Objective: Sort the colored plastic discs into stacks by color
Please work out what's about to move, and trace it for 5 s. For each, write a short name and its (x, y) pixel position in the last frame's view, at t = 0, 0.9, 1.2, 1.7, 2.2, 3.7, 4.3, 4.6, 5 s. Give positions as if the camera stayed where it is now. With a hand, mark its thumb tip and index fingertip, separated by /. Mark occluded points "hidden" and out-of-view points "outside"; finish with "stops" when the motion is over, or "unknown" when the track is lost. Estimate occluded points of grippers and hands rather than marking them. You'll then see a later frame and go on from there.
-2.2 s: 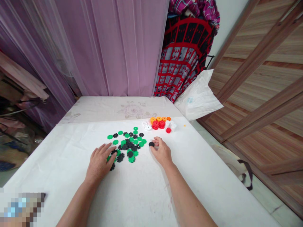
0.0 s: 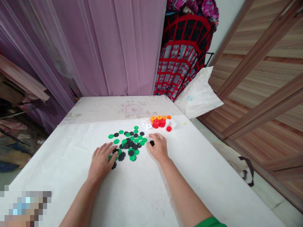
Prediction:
black plastic disc: (139, 146) (139, 152) (139, 151) (140, 153) (155, 141) (152, 142) stops
right hand: (150, 143)/(148, 137) (142, 151)/(138, 148) (141, 154)/(138, 149) (142, 156)/(139, 149) (154, 144)/(159, 135) (153, 145)/(154, 136) (144, 149)/(141, 146) (128, 156)/(129, 153) (129, 156)/(129, 152)

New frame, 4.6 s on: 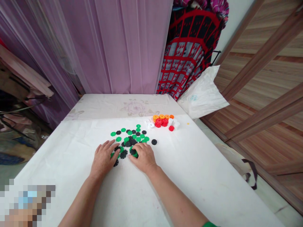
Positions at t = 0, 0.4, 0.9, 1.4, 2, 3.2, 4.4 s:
black plastic disc: (133, 152) (132, 150) (134, 150) (155, 141) (154, 141) hidden (154, 141)
right hand: (130, 154)/(131, 151) (131, 154)/(131, 150) (134, 152)/(132, 145) (156, 143)/(159, 134) (156, 144)/(157, 134) (143, 149)/(139, 149) (144, 151)/(143, 148)

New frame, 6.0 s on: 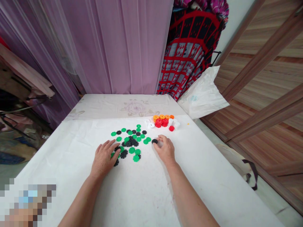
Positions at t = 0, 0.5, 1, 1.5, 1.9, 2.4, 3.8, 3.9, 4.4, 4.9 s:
black plastic disc: (140, 156) (140, 156) (140, 156) (137, 157) (137, 150) (139, 148) (142, 151) (142, 152) stops
black plastic disc: (116, 163) (116, 163) (116, 163) (116, 163) (116, 161) hidden (123, 154) stops
left hand: (118, 150)/(120, 144) (119, 150)/(120, 144) (119, 149)/(120, 144) (119, 150)/(120, 145) (125, 164)/(122, 143) (135, 150)/(127, 136) (108, 140)/(104, 135) stops
right hand: (156, 143)/(158, 137) (156, 143)/(157, 137) (144, 153)/(142, 155) (137, 158)/(135, 156) (141, 151)/(138, 151) (143, 150)/(140, 147) (141, 154)/(141, 148) (141, 155)/(141, 151) stops

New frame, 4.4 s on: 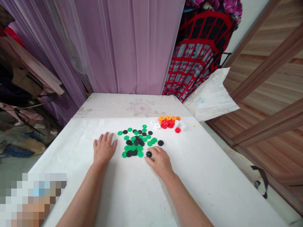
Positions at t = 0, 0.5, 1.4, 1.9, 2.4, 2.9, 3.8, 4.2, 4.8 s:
black plastic disc: (149, 154) (148, 154) (153, 156) (162, 142) stops
right hand: (148, 156)/(147, 152) (148, 157)/(147, 150) (156, 154)/(154, 155) (163, 140)/(165, 142) (164, 141)/(164, 143) (163, 147)/(166, 139) (164, 146)/(163, 139) (161, 146)/(163, 138) (161, 144)/(162, 137)

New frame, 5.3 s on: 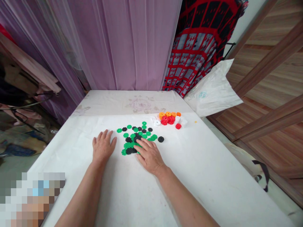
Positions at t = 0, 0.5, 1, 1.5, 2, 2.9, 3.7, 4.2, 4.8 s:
black plastic disc: (134, 151) (137, 149) (138, 148) (137, 149) (137, 147) (161, 138) stops
right hand: (138, 154)/(133, 147) (139, 153)/(137, 148) (137, 150)/(138, 147) (136, 151)/(138, 147) (137, 149)/(138, 146) (162, 139)/(163, 139) (147, 145)/(144, 144) (139, 152)/(139, 149) (139, 152)/(139, 147)

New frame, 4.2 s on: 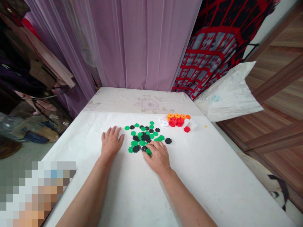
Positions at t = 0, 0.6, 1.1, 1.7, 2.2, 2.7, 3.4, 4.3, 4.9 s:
black plastic disc: (144, 149) (145, 148) (143, 149) (143, 150) (168, 139) stops
right hand: (145, 151)/(145, 148) (145, 151)/(145, 146) (142, 152)/(144, 147) (142, 152)/(143, 148) (167, 140)/(167, 136) (170, 141)/(171, 138) (175, 146)/(172, 141) (174, 142)/(173, 142) (166, 143)/(162, 141)

